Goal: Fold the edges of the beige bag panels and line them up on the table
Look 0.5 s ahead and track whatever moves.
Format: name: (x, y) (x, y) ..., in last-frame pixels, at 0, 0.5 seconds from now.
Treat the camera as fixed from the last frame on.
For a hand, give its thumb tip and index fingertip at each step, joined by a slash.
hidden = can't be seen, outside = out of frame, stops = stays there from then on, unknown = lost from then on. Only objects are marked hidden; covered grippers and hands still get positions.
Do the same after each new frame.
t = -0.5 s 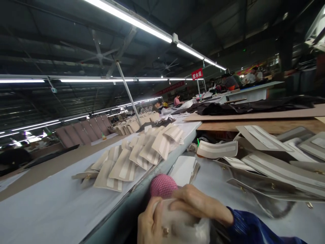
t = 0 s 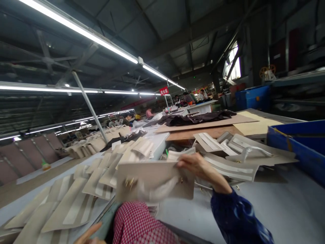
right hand: (175, 164)/(180, 166) (177, 150)/(175, 151)

